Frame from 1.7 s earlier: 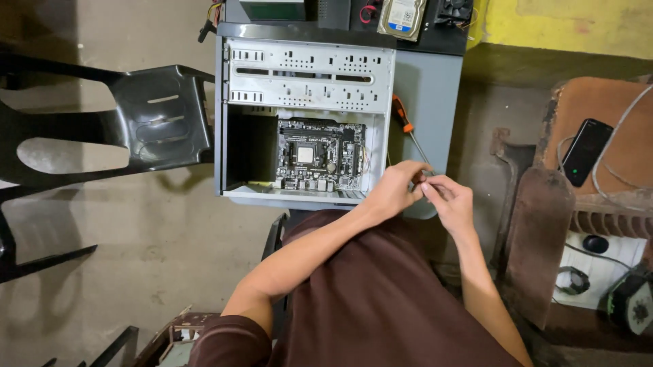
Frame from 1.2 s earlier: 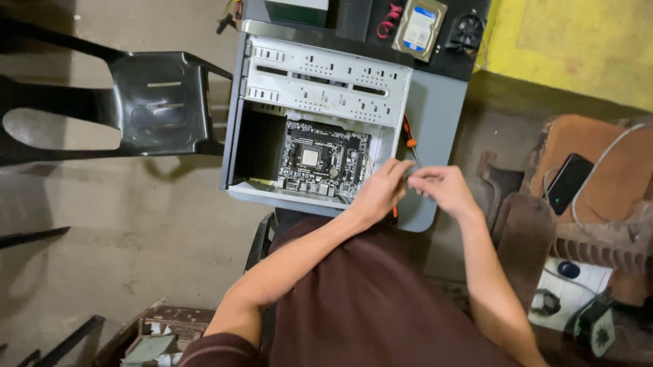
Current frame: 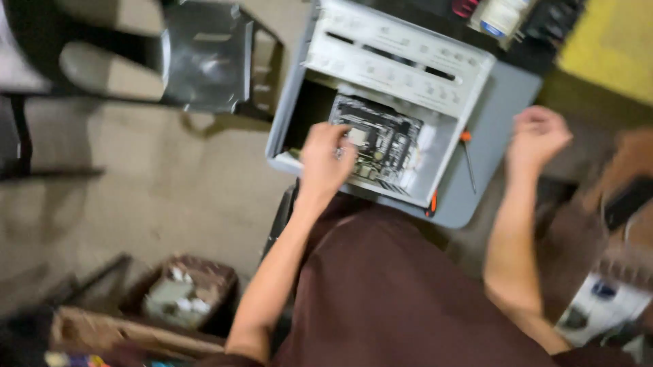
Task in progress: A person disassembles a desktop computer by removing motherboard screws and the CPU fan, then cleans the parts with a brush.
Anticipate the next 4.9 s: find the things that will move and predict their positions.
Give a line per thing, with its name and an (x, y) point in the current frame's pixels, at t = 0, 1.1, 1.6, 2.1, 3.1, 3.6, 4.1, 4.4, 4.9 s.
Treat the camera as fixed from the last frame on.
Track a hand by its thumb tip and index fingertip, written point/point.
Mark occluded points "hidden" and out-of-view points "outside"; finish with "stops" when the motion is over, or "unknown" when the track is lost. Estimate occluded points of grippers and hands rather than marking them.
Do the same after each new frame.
large orange and black screwdriver: (433, 205) (514, 268) (560, 270) (421, 146) (448, 177) (492, 205) (501, 204) (495, 200) (513, 214)
left hand: (347, 146)/(347, 137) (424, 148)/(427, 149) (426, 142)/(423, 142) (335, 131)/(332, 119) (347, 128)/(340, 125) (375, 155)/(375, 163) (377, 153)/(379, 164) (385, 157)/(387, 159) (375, 148)/(384, 150)
right hand: (522, 118)/(526, 109) (505, 272)/(521, 280) (567, 274)/(552, 268) (408, 143)/(429, 136) (435, 177)/(452, 173) (485, 206)/(504, 211) (503, 201)/(518, 209) (500, 194)/(519, 199) (521, 208)/(537, 214)

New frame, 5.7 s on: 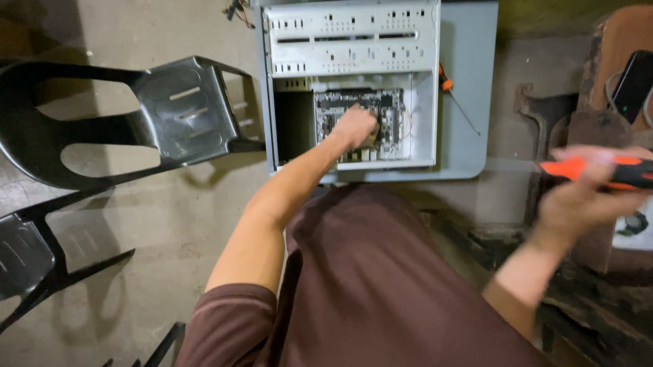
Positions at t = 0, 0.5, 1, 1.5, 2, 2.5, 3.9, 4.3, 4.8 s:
large orange and black screwdriver: (582, 168) (453, 134) (441, 147) hidden hidden hidden (435, 126) stops
left hand: (367, 137)/(370, 142) (372, 141)/(374, 138) (377, 134)/(377, 137) (276, 102)/(252, 90) (280, 114)/(259, 95) (278, 114)/(260, 99) (275, 107)/(260, 96) stops
right hand: (595, 148)/(609, 153) (445, 120)/(464, 118) (448, 113)/(452, 114) (374, 145)/(374, 145) (375, 146)/(380, 144) (377, 149)/(378, 149) outside/(470, 1) outside (456, 95)/(450, 95)

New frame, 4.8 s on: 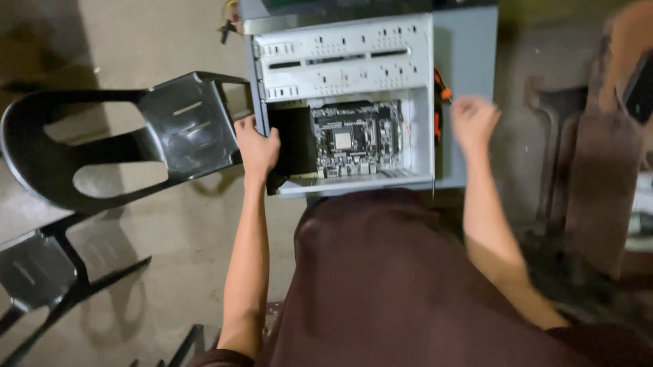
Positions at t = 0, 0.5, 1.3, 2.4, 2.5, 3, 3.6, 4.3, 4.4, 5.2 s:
large orange and black screwdriver: (438, 131) (438, 131) (433, 141) (422, 178) (421, 179) (410, 182) (408, 170) (405, 165) stops
left hand: (272, 129)/(258, 117) (276, 128)/(249, 104) (433, 143)/(440, 122) (396, 174)/(403, 173) (394, 175)/(402, 173) (394, 178)/(398, 176) (391, 175)/(391, 174) (392, 179)/(390, 172) (393, 178)/(390, 172) (390, 172)/(389, 169)
right hand: (460, 102)/(454, 103) (446, 147)/(442, 145) (442, 143)/(451, 113) (410, 170)/(416, 162) (409, 172)/(415, 163) (419, 190)/(402, 185) (391, 192)/(403, 156) (419, 191)/(402, 185) (410, 198)/(403, 192) (395, 189)/(407, 176)

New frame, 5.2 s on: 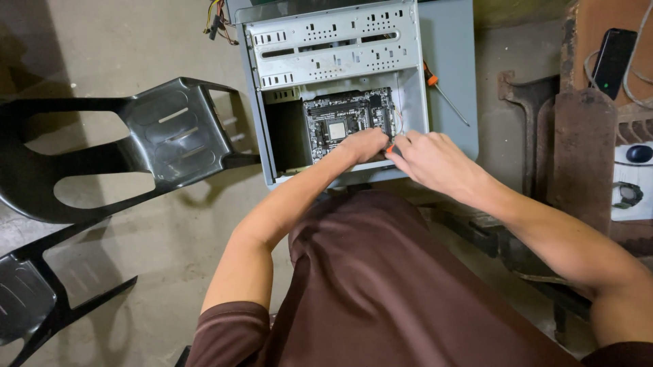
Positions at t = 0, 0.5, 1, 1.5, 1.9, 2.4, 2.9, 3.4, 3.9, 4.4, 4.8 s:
right hand: (391, 155)/(401, 143) (382, 161)/(405, 138) (390, 173)/(392, 147) (410, 169)/(386, 142) (416, 166)/(412, 170) (398, 160)/(384, 153) (392, 161)/(407, 153) (396, 158)/(408, 149) (390, 151)/(413, 143) (388, 156)/(408, 134) (410, 162)/(396, 149)

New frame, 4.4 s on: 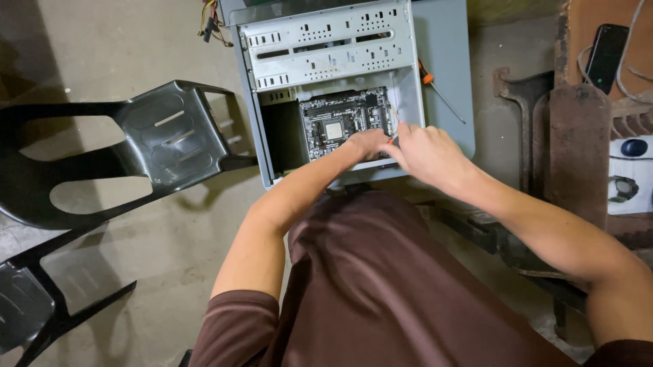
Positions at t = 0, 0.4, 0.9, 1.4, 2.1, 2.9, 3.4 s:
large orange and black screwdriver: (394, 143) (393, 152) (392, 149) (397, 120) (314, 147) (308, 154) (307, 150)
left hand: (376, 152)/(381, 150) (377, 155)/(381, 150) (376, 152)/(384, 151) (372, 145)/(378, 141) (308, 155)/(312, 156) (306, 156)/(308, 155) (303, 152)/(306, 158)
right hand: (382, 155)/(401, 133) (404, 160)/(390, 148) (406, 161)/(410, 166) (383, 119)/(390, 108) (304, 151)/(310, 138) (299, 162)/(300, 147) (296, 166)/(311, 141)

